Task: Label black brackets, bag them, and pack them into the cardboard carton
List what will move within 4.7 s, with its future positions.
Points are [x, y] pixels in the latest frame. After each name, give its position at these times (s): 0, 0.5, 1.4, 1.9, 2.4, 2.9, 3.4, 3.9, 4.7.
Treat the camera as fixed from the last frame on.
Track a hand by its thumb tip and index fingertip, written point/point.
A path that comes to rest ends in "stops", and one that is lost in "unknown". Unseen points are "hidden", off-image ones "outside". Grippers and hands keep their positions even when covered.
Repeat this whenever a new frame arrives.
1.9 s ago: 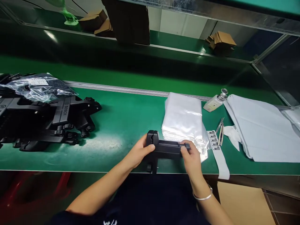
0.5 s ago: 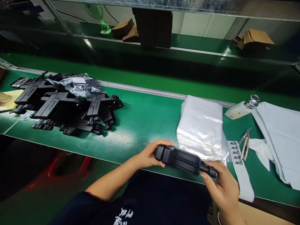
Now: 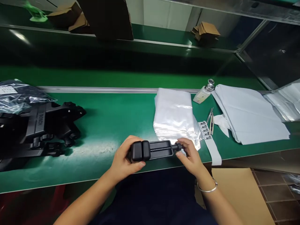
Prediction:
black plastic bracket: [154, 151] [155, 149] [154, 147] [151, 146] [153, 141] [153, 139] [142, 134] [145, 136] [159, 145]
left hand: [146, 161]/[143, 143] [145, 157]/[143, 141] [141, 148]/[140, 136] [136, 142]/[137, 133] [140, 132]/[140, 128] [138, 130]/[142, 126] [126, 123]/[137, 127] [130, 122]/[139, 127] [156, 136]/[156, 124]
right hand: [176, 152]/[176, 140] [178, 152]/[176, 144] [177, 148]/[173, 145] [174, 145]/[170, 140] [168, 141]/[169, 142] [172, 133]/[171, 136] [157, 146]/[156, 135] [160, 144]/[163, 129] [169, 135]/[157, 139]

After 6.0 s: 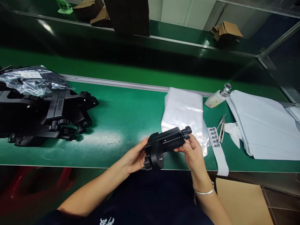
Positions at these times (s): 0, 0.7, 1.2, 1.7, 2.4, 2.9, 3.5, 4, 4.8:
black plastic bracket: [164, 143] [153, 142] [145, 135] [142, 128] [142, 130] [142, 130] [152, 139] [148, 140] [148, 140]
white label backing strip: [218, 151] [218, 151] [218, 151] [218, 154] [214, 165] [216, 144] [217, 142] stops
small black and white label sticker: hidden hidden hidden hidden [228, 162] [217, 145] [160, 141] [152, 141] [152, 142]
left hand: [149, 138]/[156, 137] [145, 133]/[153, 136] [140, 127]/[138, 119] [143, 128]/[140, 113] [225, 162]/[222, 161] [214, 136]/[223, 127] [143, 136]/[148, 129] stops
right hand: [183, 142]/[181, 137] [172, 153]/[170, 143] [206, 142]/[205, 135] [219, 153]/[223, 157] [232, 164]/[228, 162] [223, 146]/[219, 147] [166, 136]/[167, 141] [157, 137]/[159, 141] [156, 137]/[158, 141]

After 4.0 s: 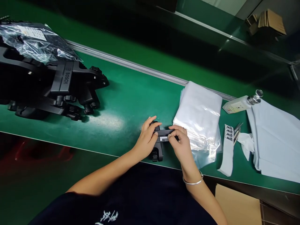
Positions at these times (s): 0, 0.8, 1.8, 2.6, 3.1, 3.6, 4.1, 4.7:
black plastic bracket: [160, 136] [160, 137] [160, 137] [165, 137] [173, 143] [211, 160] [227, 173] [204, 168]
small black and white label sticker: [164, 139] [164, 139] [163, 139] [166, 139] [183, 143] [206, 162] [224, 178] [203, 170]
clear plastic bag: [199, 112] [199, 112] [199, 112] [199, 112] [199, 112] [199, 112] [201, 118] [203, 118]
left hand: [155, 132]/[161, 125] [154, 132]/[161, 125] [153, 133]/[159, 126] [160, 154]/[171, 141] [157, 155]/[163, 130] [215, 157]/[210, 138] [193, 127]/[190, 129] [191, 130]/[189, 134]
right hand: [170, 135]/[171, 140] [169, 135]/[171, 140] [169, 135]/[171, 140] [172, 141]/[169, 129] [182, 146]/[184, 131] [219, 177]/[217, 158] [235, 195]/[225, 176] [219, 186]/[207, 164]

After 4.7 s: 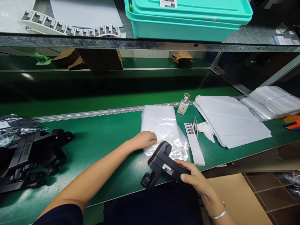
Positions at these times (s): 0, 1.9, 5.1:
black plastic bracket: [165, 166] [137, 157] hidden
clear plastic bag: [162, 127] [151, 151] hidden
left hand: [154, 141]/[155, 145] [126, 160]/[133, 141] [33, 159]/[58, 146]
right hand: [181, 176]/[172, 162] [156, 154]/[153, 136] unknown

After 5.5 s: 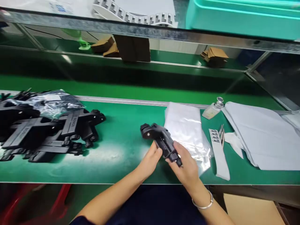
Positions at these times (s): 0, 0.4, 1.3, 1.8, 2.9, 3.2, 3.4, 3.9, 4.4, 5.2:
black plastic bracket: [162, 140] [172, 157] [172, 159] [171, 160] [164, 160] [163, 157] [164, 157] [162, 157] stops
left hand: [162, 149]/[165, 135] [161, 158]/[170, 156] [166, 168]/[162, 150] [161, 169]/[160, 150] [158, 159]/[156, 147] [156, 157]/[155, 147] [157, 159]/[154, 148] [155, 153]/[151, 146] [151, 142]/[154, 145] [149, 143]/[152, 145]
right hand: [169, 157]/[172, 142] [189, 150]/[182, 158] [194, 158]/[188, 156] [194, 162]/[190, 158] [189, 164]/[186, 158] [189, 161]/[185, 158] [191, 158]/[185, 162] [187, 160]/[185, 153] [184, 158]/[179, 158] [186, 156]/[182, 150]

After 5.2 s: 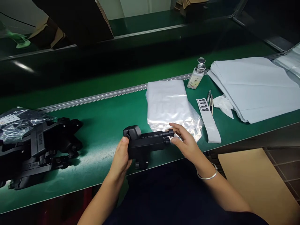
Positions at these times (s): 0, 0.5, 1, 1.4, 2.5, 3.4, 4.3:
black plastic bracket: [145, 142] [149, 138] [145, 137] [140, 133] [158, 140] [156, 147] [151, 183]
left hand: [126, 135]/[136, 134] [129, 131]/[140, 127] [124, 127]/[135, 128] [123, 126]/[136, 127] [148, 134]/[149, 119] [141, 164]/[136, 133] [133, 168]/[143, 179]
right hand: [170, 136]/[166, 131] [169, 135]/[168, 131] [165, 135]/[165, 128] [141, 156]/[139, 138] [169, 130]/[159, 133] [166, 160]/[166, 134] [169, 192]/[168, 170]

